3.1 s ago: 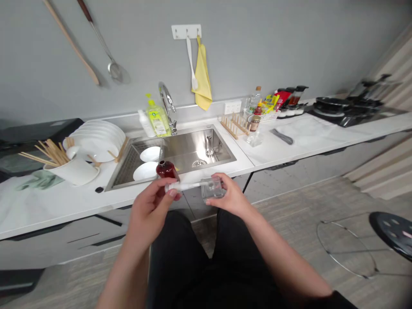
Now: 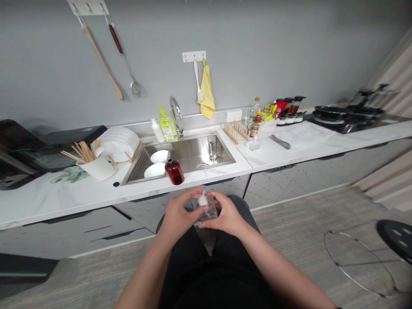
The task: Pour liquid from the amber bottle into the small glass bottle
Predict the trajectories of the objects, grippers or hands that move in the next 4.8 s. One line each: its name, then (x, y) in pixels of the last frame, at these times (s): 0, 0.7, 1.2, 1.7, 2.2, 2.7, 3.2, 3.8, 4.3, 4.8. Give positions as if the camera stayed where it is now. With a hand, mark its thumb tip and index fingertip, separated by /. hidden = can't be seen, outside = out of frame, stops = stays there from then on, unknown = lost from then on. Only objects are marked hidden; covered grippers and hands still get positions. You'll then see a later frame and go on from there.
small clear square glass bottle: (206, 209) (242, 164) (257, 149) (258, 145) (256, 148) stops
white pump top with tube: (203, 200) (241, 160) (249, 143) (250, 143) (249, 147) stops
small black bottle cap: (116, 185) (116, 185) (116, 185) (116, 185) (116, 185) (116, 185) (116, 185) (137, 173) (156, 162) (171, 160)
left hand: (204, 205)/(202, 189) (140, 178)/(144, 179) (142, 168)/(143, 173) (144, 170)/(144, 176) (140, 173)/(144, 174) (142, 172)/(145, 176) (139, 173)/(138, 169) (125, 182)/(120, 179) (155, 163)/(152, 162) (173, 160)/(171, 159)
right hand: (199, 226)/(204, 199) (234, 169)/(243, 161) (252, 150)/(265, 148) (252, 149)/(266, 146) (221, 162)/(221, 157) (171, 184)/(176, 155) (172, 183)/(171, 167) stops

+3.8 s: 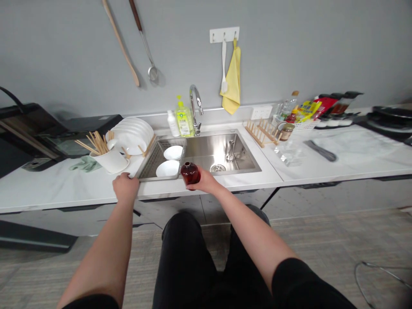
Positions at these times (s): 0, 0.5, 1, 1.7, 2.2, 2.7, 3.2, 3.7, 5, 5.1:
small black bottle cap: (148, 172) (170, 163) (187, 163) (188, 165) (189, 166) (188, 166) (188, 164) (188, 166) (190, 166) (193, 168)
left hand: (136, 179)/(131, 175) (169, 165)/(166, 162) (189, 164)/(186, 162) (191, 164)/(189, 166) (192, 163)/(189, 166) (191, 163)/(188, 165) (191, 161)/(185, 156) (182, 162)/(184, 156) (189, 163)/(190, 162) (182, 162)/(186, 159)

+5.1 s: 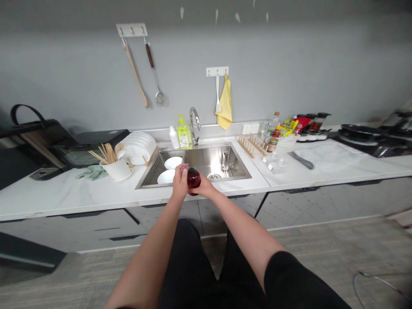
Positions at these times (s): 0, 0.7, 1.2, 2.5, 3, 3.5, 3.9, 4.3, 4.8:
amber bottle: (194, 179) (274, 168) (261, 161) (254, 158) (255, 157) (241, 165) (227, 173) (219, 177) (218, 177)
small black bottle cap: (192, 173) (278, 159) (264, 152) (257, 148) (258, 149) (245, 156) (233, 162) (219, 168) (218, 168)
left hand: (183, 167)/(186, 165) (195, 174)/(194, 174) (195, 174)/(192, 171) (193, 173)/(191, 171) (194, 173)/(192, 171) (194, 174)/(192, 172) (194, 174)/(192, 172) (194, 174)/(192, 172) (198, 171)/(197, 168)
right hand: (188, 191)/(190, 173) (266, 172)/(280, 168) (254, 167)/(267, 161) (247, 170)/(250, 171) (250, 160)/(270, 152) unknown

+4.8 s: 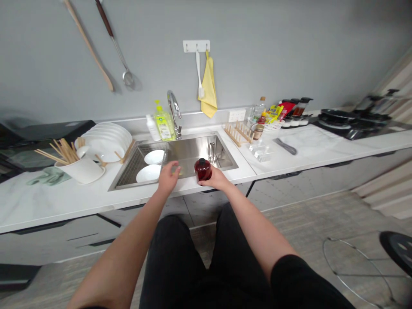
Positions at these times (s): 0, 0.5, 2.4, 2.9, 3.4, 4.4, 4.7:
small black bottle cap: (202, 161) hidden (204, 160) (204, 159) (204, 158) (183, 163) (144, 179)
left hand: (181, 166)/(180, 163) (206, 161)/(214, 154) (204, 158)/(206, 158) (206, 160)/(213, 157) (209, 159)/(210, 157) (185, 160)/(188, 160) (144, 175)/(148, 178)

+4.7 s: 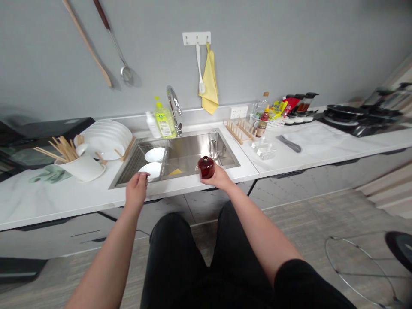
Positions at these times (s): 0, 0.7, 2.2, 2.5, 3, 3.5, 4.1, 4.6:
small clear square glass bottle: (266, 152) (266, 152) (266, 152) (266, 152) (268, 150) (256, 163) (216, 199) (205, 204)
white pump top with tube: (259, 151) (259, 151) (259, 151) (259, 151) (258, 150) (256, 149) (209, 188) (200, 194)
small black bottle cap: (144, 177) (94, 184) (104, 184) stops
left hand: (144, 173)/(148, 176) (103, 182)/(96, 184) (112, 186)/(102, 181) (113, 185)/(100, 181) (113, 188)/(103, 185) (123, 184)/(117, 178) (209, 194)/(216, 185) (212, 201)/(198, 194)
right hand: (202, 181)/(205, 164) (201, 180)/(205, 163) (214, 184)/(220, 159) (262, 157)/(277, 155) (259, 153)/(275, 151) (251, 168)/(261, 160) (208, 214)/(211, 185) (200, 218)/(205, 189)

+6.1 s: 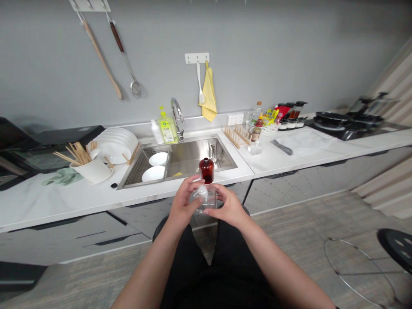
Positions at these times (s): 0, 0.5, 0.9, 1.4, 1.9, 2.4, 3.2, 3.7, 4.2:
small clear square glass bottle: (206, 199) (206, 200) (206, 202) (205, 202) (205, 200) (207, 200) (205, 201) (201, 199) (193, 196)
white pump top with tube: (203, 191) (202, 191) (201, 191) (197, 187) (194, 180) (189, 180) (185, 182) (157, 192) (84, 203)
left hand: (204, 196)/(198, 178) (204, 197)/(199, 179) (201, 197)/(195, 178) (202, 193)/(197, 178) (197, 184)/(192, 169) (195, 184)/(188, 169) (191, 186)/(185, 175) (161, 192)/(154, 185) (98, 197)/(89, 200)
right hand: (201, 213)/(205, 188) (202, 214)/(205, 189) (202, 214)/(204, 189) (201, 213)/(204, 190) (201, 212)/(205, 189) (202, 211)/(205, 188) (201, 212)/(204, 189) (199, 212)/(202, 191) (193, 209)/(196, 190)

